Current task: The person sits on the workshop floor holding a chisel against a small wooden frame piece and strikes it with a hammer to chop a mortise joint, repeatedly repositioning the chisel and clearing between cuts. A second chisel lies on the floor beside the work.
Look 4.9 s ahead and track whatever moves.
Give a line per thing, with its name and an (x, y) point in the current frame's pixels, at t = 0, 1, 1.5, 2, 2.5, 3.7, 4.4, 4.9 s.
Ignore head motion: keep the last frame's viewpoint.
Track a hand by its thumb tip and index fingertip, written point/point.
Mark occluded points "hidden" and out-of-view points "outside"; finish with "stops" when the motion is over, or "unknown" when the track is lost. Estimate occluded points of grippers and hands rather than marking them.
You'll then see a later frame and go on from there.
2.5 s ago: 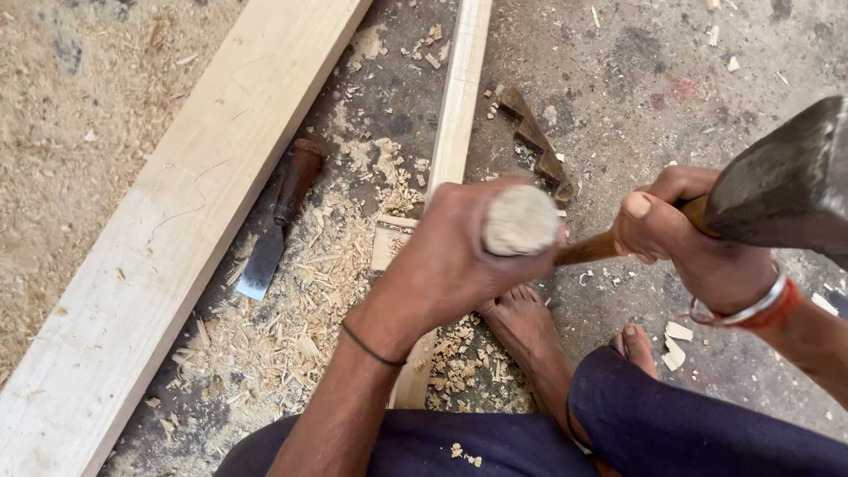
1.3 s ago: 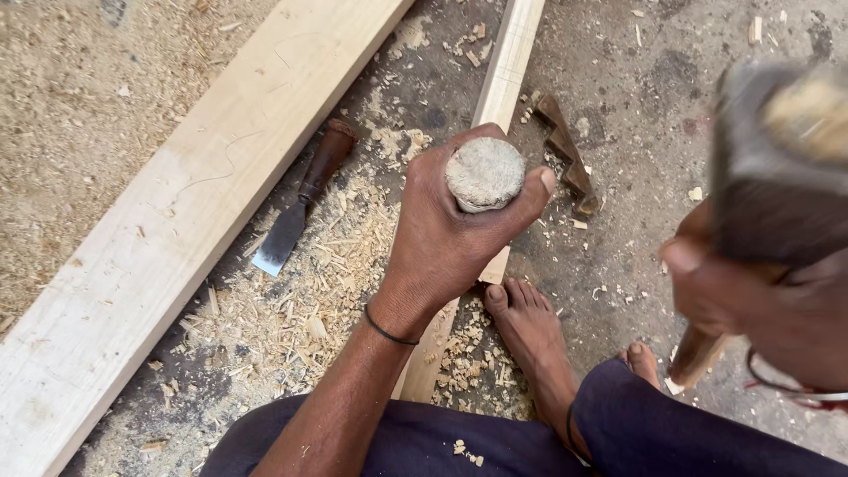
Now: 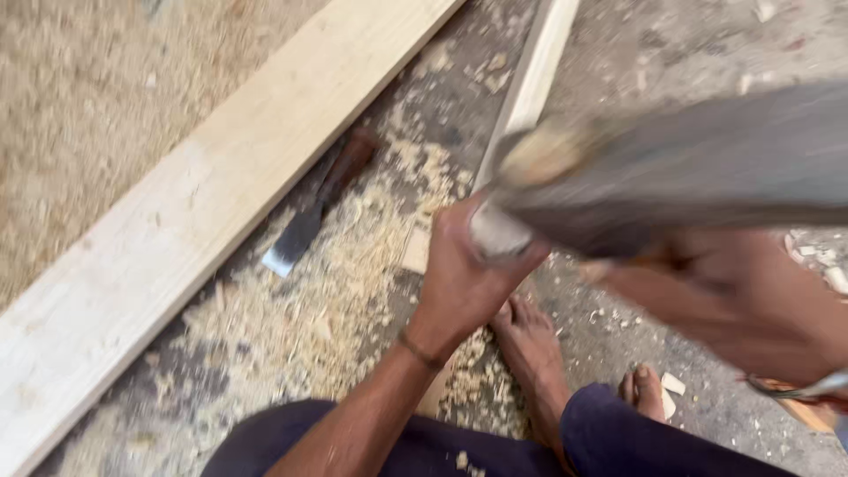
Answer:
chisel with pale mushroomed handle end: (498, 232) (531, 272) (435, 380) (418, 317) (456, 176) (494, 181) (527, 174) (516, 120)
adze-style hammer with wooden handle: (649, 225) (747, 288) (732, 269) (731, 277) (751, 285) (754, 282) (751, 289) (753, 282)
left hand: (552, 241)/(544, 205) (571, 272)/(550, 276) (455, 423)/(455, 413) (495, 279)/(475, 264) (525, 188)/(508, 201) (552, 201)/(526, 180) (560, 202)/(548, 171) (549, 118)/(534, 107)
right hand: (501, 330)/(498, 306) (675, 267)/(678, 303) (678, 245)/(672, 271) (675, 254)/(668, 276) (708, 258)/(690, 282) (718, 256)/(701, 285) (708, 264)/(697, 292) (714, 255)/(703, 286)

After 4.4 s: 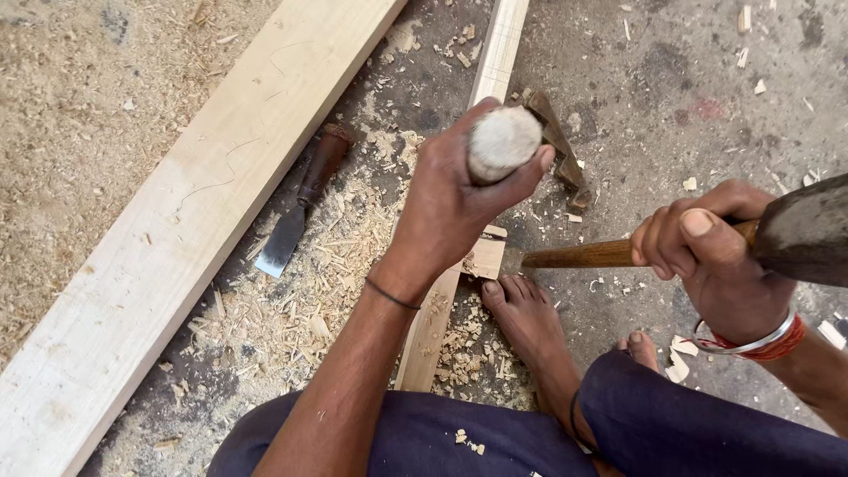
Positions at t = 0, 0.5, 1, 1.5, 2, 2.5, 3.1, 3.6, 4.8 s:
chisel with pale mushroomed handle end: (500, 147) (485, 91) (502, 107) (500, 73) (472, 45) (509, 98) (520, 99) (502, 181) (478, 125)
adze-style hammer with wooden handle: (742, 241) (744, 233) (714, 225) (720, 213) (679, 224) (647, 233) (666, 238) (687, 241) (718, 233)
left hand: (536, 172)/(522, 141) (516, 85)/(504, 75) (541, 126)/(526, 102) (530, 83)/(518, 60) (513, 35)/(495, 24) (553, 120)/(544, 75) (534, 135)/(524, 110) (558, 189)/(532, 185) (528, 124)/(511, 127)
right hand: (695, 219)/(687, 250) (700, 209)/(692, 244) (724, 188)/(719, 229) (705, 185)/(707, 220) (717, 178)/(714, 224) (727, 168)/(728, 228) (713, 196)/(712, 231) (713, 207)/(704, 228) (695, 206)/(696, 234)

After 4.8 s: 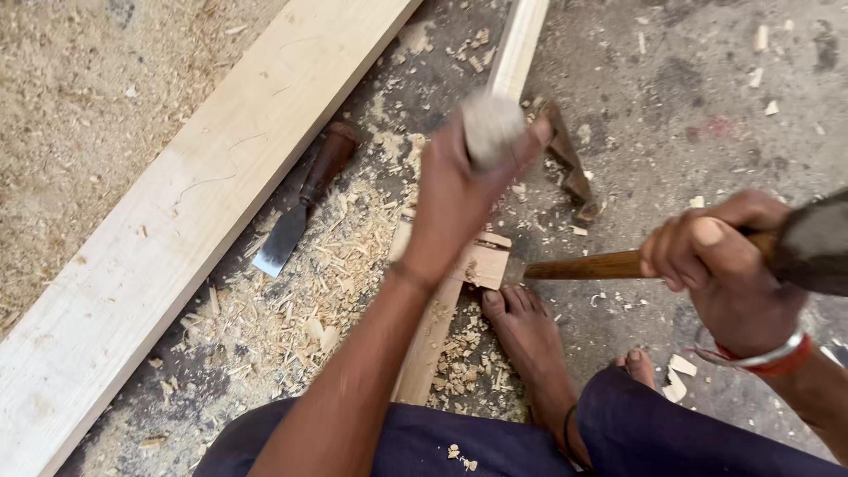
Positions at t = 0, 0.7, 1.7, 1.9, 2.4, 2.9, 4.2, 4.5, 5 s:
chisel with pale mushroomed handle end: (490, 133) (492, 94) (511, 146) (522, 238) (537, 225) (548, 196) (527, 121) (495, 109) (487, 84)
adze-style hammer with wooden handle: (729, 256) (745, 248) (750, 268) (749, 272) (723, 280) (711, 278) (681, 275) (676, 268) (678, 264)
left hand: (542, 134)/(523, 136) (545, 97)/(520, 82) (544, 166)/(529, 146) (554, 251)/(551, 206) (560, 244)/(559, 175) (569, 216)/(561, 168) (567, 150)/(545, 120) (542, 129)/(527, 107) (540, 85)/(520, 83)
right hand: (707, 228)/(706, 256) (725, 219)/(716, 254) (703, 245)/(699, 270) (718, 249)/(715, 279) (727, 256)/(716, 277) (716, 251)/(710, 271) (718, 247)/(717, 300) (713, 237)/(713, 294) (703, 235)/(695, 258)

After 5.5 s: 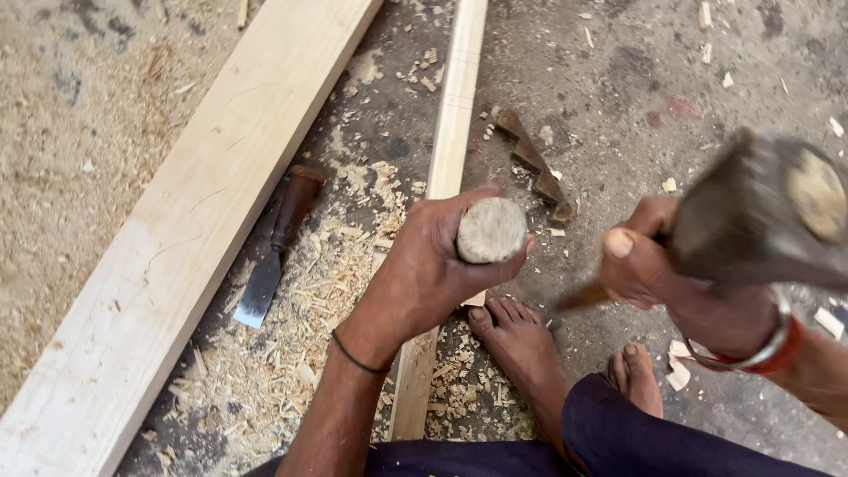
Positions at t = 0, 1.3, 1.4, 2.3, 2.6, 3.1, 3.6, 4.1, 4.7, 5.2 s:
chisel with pale mushroomed handle end: (490, 232) (507, 205) (470, 151) (479, 148) (469, 145) (483, 150) (481, 149) (467, 145) (435, 98) (471, 130)
adze-style hammer with wooden handle: (709, 238) (638, 200) (659, 207) (694, 173) (599, 176) (641, 134) (616, 158) (615, 185) (693, 227) (633, 239)
left hand: (522, 258)/(518, 226) (525, 194)/(517, 158) (505, 165)/(502, 151) (513, 168)/(496, 148) (505, 171)/(496, 152) (515, 169)/(498, 150) (517, 172)/(498, 154) (507, 151)/(483, 143) (458, 100)/(453, 81) (501, 132)/(484, 109)
right hand: (529, 274)/(518, 268) (579, 222)/(596, 231) (608, 231)/(618, 240) (594, 172)/(632, 216) (551, 185)/(586, 209) (579, 132)/(620, 188) (568, 165)/(598, 198) (573, 191)/(597, 217) (658, 207)/(674, 252) (688, 196)/(705, 255)

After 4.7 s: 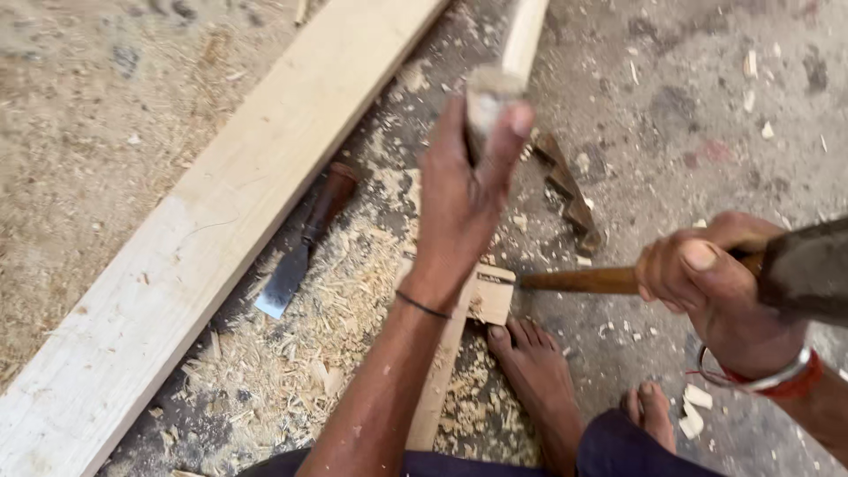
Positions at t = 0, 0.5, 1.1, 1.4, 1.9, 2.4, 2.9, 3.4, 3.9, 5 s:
chisel with pale mushroomed handle end: (489, 117) (515, 151) (520, 119) (550, 152) (535, 211) (522, 136) (533, 225) (514, 241) (518, 142) (515, 153)
adze-style hammer with wooden handle: (735, 276) (664, 279) (641, 272) (653, 266) (719, 165) (696, 146) (763, 274) (716, 183) (695, 285) (657, 292)
left hand: (515, 122)/(507, 102) (547, 157)/(530, 132) (555, 139)/(544, 118) (585, 191)/(571, 136) (567, 247)/(553, 188) (568, 162)/(558, 140) (586, 262)/(563, 196) (559, 271)/(542, 233) (566, 166)/(546, 133) (556, 180)/(534, 149)
right hand: (702, 251)/(711, 298) (728, 244)/(738, 304) (728, 241)/(709, 270) (516, 326)/(520, 328) (521, 325)/(529, 314) (520, 316)/(531, 309) (520, 316)/(531, 304) (514, 323)/(515, 296) (562, 280)/(568, 278) (734, 250)/(743, 298)

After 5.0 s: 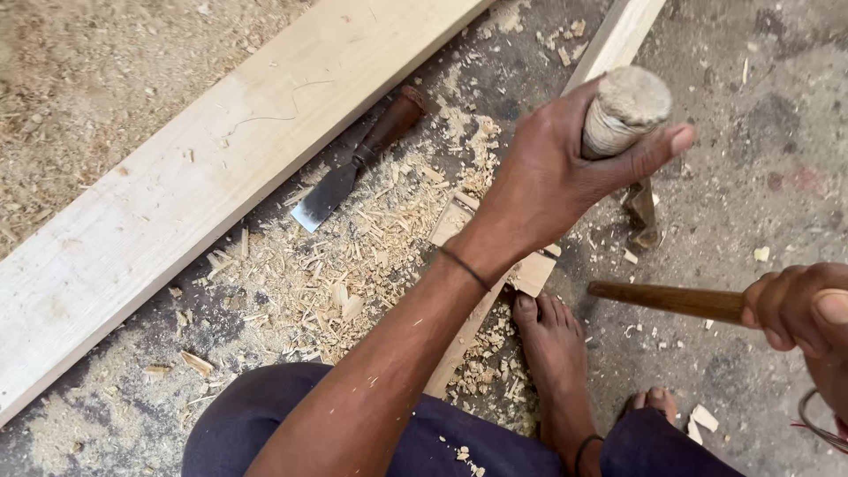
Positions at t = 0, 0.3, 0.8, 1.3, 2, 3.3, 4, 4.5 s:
chisel with pale mushroomed handle end: (620, 115) (610, 108) (599, 116) (570, 74) (601, 115) (616, 53) (596, 130) (512, 91)
adze-style hammer with wooden handle: (709, 305) (716, 301) (735, 306) (755, 305) (812, 308) (731, 304) (827, 316) (819, 314)
left hand: (662, 152)/(638, 117) (651, 139)/(623, 120) (639, 139)/(610, 111) (602, 93)/(579, 85) (618, 138)/(592, 121) (641, 103)/(615, 73) (608, 166)/(590, 109) (526, 109)/(500, 86)
right hand: (815, 280)/(804, 332) (814, 275)/(809, 333) (808, 286)/(807, 344) (803, 283)/(803, 340) (759, 280)/(765, 330) (793, 281)/(795, 337) (770, 292)/(757, 315) (759, 293)/(751, 314)

